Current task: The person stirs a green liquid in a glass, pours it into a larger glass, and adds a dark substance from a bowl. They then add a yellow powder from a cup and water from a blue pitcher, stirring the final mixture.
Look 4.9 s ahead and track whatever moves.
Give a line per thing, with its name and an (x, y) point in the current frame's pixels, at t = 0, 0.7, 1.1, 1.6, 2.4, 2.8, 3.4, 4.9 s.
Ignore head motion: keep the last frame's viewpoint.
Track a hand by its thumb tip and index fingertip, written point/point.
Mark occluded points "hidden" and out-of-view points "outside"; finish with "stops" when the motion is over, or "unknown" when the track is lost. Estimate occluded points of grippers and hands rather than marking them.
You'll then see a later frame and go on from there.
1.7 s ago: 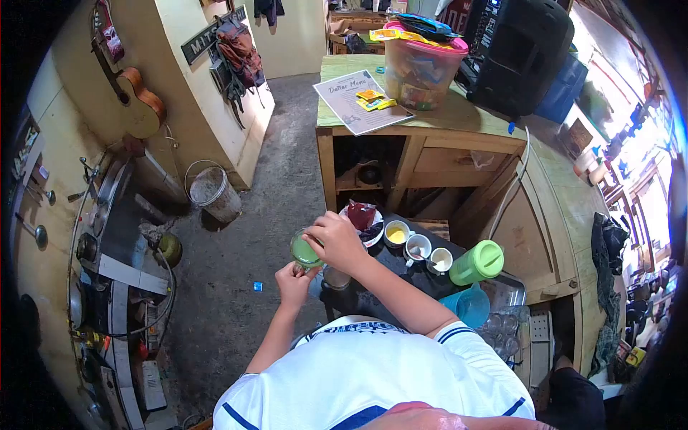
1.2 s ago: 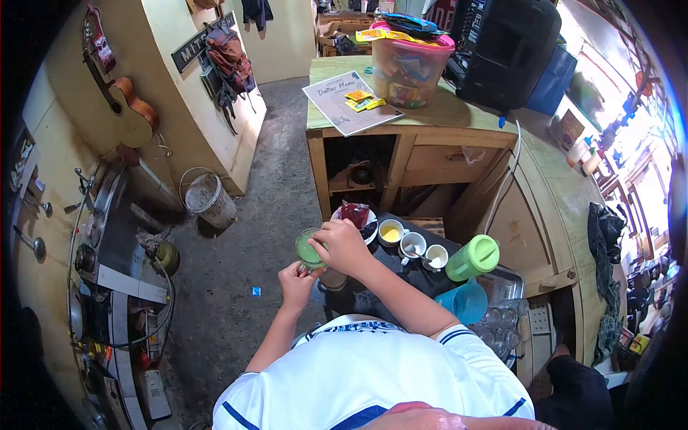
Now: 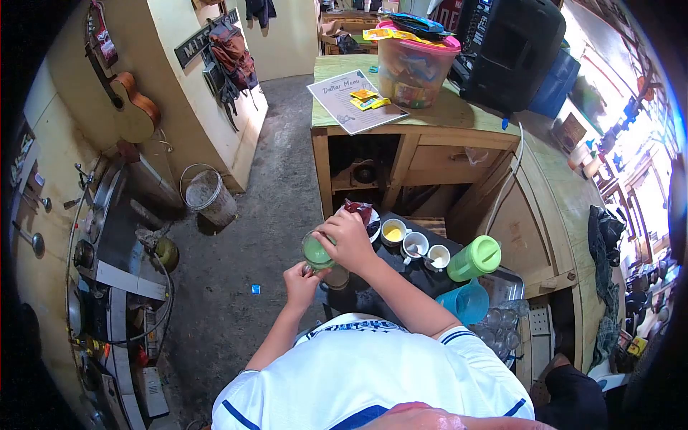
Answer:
glass mug of bright green drink: (317, 252) (315, 252) (315, 252) (314, 250) (315, 248) (310, 247) (297, 246) (300, 247)
left hand: (328, 269)/(320, 269) (328, 269)/(318, 273) (329, 268)/(319, 273) (328, 267)/(319, 269) (327, 266)/(318, 267) (320, 265)/(312, 264) (306, 267)/(296, 266) (306, 266)/(296, 268)
right hand: (317, 240)/(319, 236) (314, 242)/(317, 240) (312, 244)/(315, 239) (313, 241)/(316, 237) (311, 238)/(315, 232) (306, 237)/(307, 231) (295, 237)/(297, 232) (298, 237)/(299, 229)

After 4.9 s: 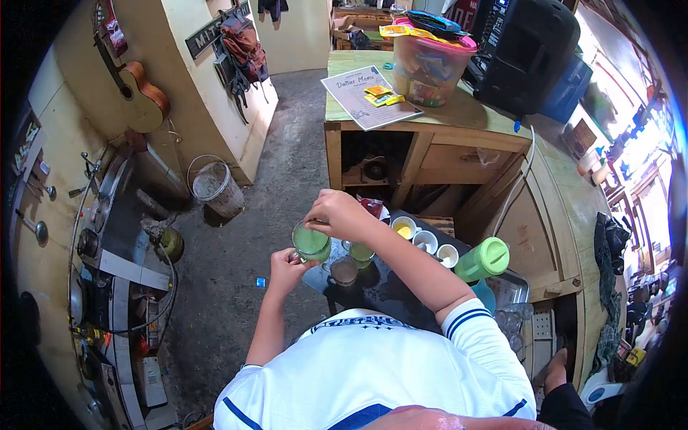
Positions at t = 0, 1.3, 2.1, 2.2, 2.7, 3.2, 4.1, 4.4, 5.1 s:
glass mug of bright green drink: (311, 242) (316, 242) (316, 240) (316, 241) (315, 240) (318, 240) (323, 241) (322, 241) (327, 244)
metal spoon: (318, 230) (315, 232) (320, 236) (317, 229) (322, 232) (324, 237) (329, 234) (330, 236) (328, 240)
left hand: (316, 262)/(306, 263) (321, 263)/(313, 260) (322, 261)/(315, 257) (322, 262)/(314, 258) (322, 261)/(313, 259) (324, 260)/(316, 257) (329, 263)/(319, 260) stops
right hand: (311, 232)/(311, 224) (315, 230)/(315, 223) (315, 228)/(316, 223) (314, 228)/(316, 222) (315, 228)/(317, 223) (317, 231)/(318, 223) (322, 229)/(324, 223) (321, 229)/(323, 224) (329, 234)/(331, 229)

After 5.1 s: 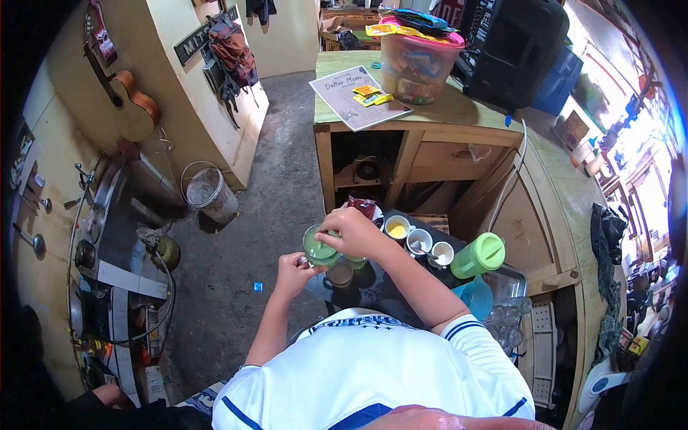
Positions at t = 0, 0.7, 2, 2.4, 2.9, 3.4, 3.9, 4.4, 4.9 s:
glass mug of bright green drink: (320, 246) (391, 273) (409, 285) stops
metal spoon: (320, 243) (403, 271) (419, 282) (417, 285) (418, 281) (419, 281) (419, 283) (415, 286) (412, 284)
left hand: (326, 267)/(316, 267) (385, 291)/(369, 286) (403, 299)/(388, 292) stops
right hand: (320, 237)/(322, 232) (402, 269)/(404, 266) (418, 279)/(420, 279) (420, 281)/(422, 280) (418, 280)/(421, 280) stops

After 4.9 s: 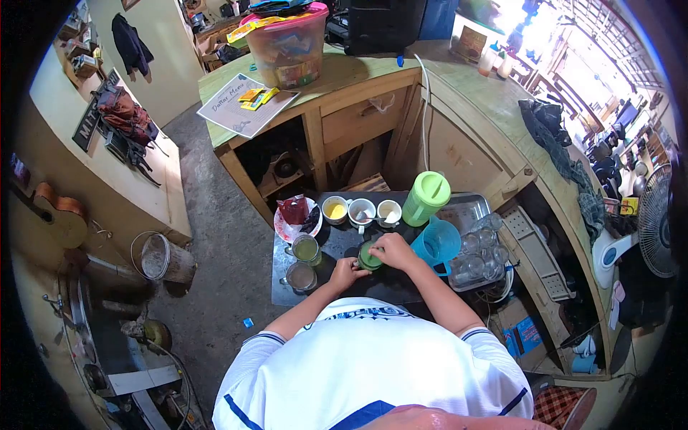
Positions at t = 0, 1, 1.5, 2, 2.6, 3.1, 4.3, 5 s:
metal spoon: (372, 254) (369, 246) (373, 246) (377, 250) (372, 246) (374, 246) (374, 251) (385, 239)
right hand: (371, 249)/(374, 247) (371, 248)/(372, 245) (375, 246)/(375, 243) (375, 249)/(375, 244) (374, 246)/(373, 243) (373, 246)/(373, 244) (373, 246)/(375, 245) (399, 239)/(397, 237)

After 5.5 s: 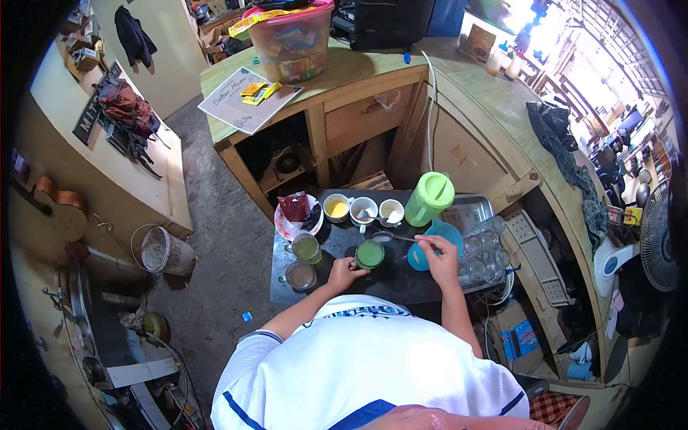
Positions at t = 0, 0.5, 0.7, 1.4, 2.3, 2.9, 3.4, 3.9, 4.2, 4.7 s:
glass mug of bright green drink: (369, 255) (346, 246) stops
metal spoon: (398, 238) (391, 229) (401, 238) hidden hidden hidden hidden (456, 245) (439, 241) (407, 250)
empty clear drinking glass: (493, 226) (493, 226) (493, 226) (493, 227) (510, 210) (417, 254) (392, 266) (382, 274) stops
left hand: (367, 271)/(353, 270) (352, 259)/(344, 266) (350, 260)/(342, 267) (353, 274)/(350, 272) (370, 270)/(367, 268) (398, 240)/(413, 252) (392, 287)/(384, 254) (380, 292)/(373, 258) (360, 292)/(354, 265) (314, 229)/(305, 221)
right hand: (416, 244)/(416, 239) (413, 250)/(410, 240) (403, 261)/(396, 250) (502, 218)/(511, 226) (503, 218)/(524, 219) (404, 271)/(431, 248) (425, 261)/(445, 259) (422, 268)/(430, 269) (417, 267)/(421, 272) (412, 271)/(410, 277)

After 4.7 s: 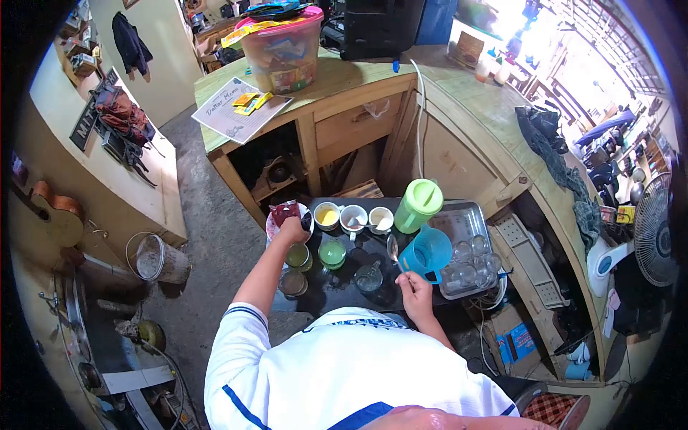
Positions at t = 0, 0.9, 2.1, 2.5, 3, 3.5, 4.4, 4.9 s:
metal spoon: (394, 256) (378, 240) (372, 247) (374, 247) (375, 247) (376, 258) (400, 271) (407, 261)
empty clear drinking glass: (368, 278) (368, 278) (368, 278) (368, 278) (368, 278) (368, 278) (370, 276) (390, 255)
small dark packet: (305, 221) (333, 237) (353, 238) (350, 235) (350, 234) (296, 216) (302, 227) (302, 227)
left hand: (305, 237)/(296, 229) (333, 236)/(336, 224) (358, 240)/(350, 234) (354, 235)/(345, 230) (357, 234)/(347, 229) (302, 220)/(296, 210) (377, 295)/(372, 263) (391, 272)/(389, 232)
right hand: (400, 276)/(398, 282) (389, 257)/(379, 271) (383, 264)/(370, 275) (385, 263)/(372, 274) (388, 262)/(374, 275) (388, 278)/(386, 269) (432, 261)/(425, 262) (446, 248)/(438, 245)

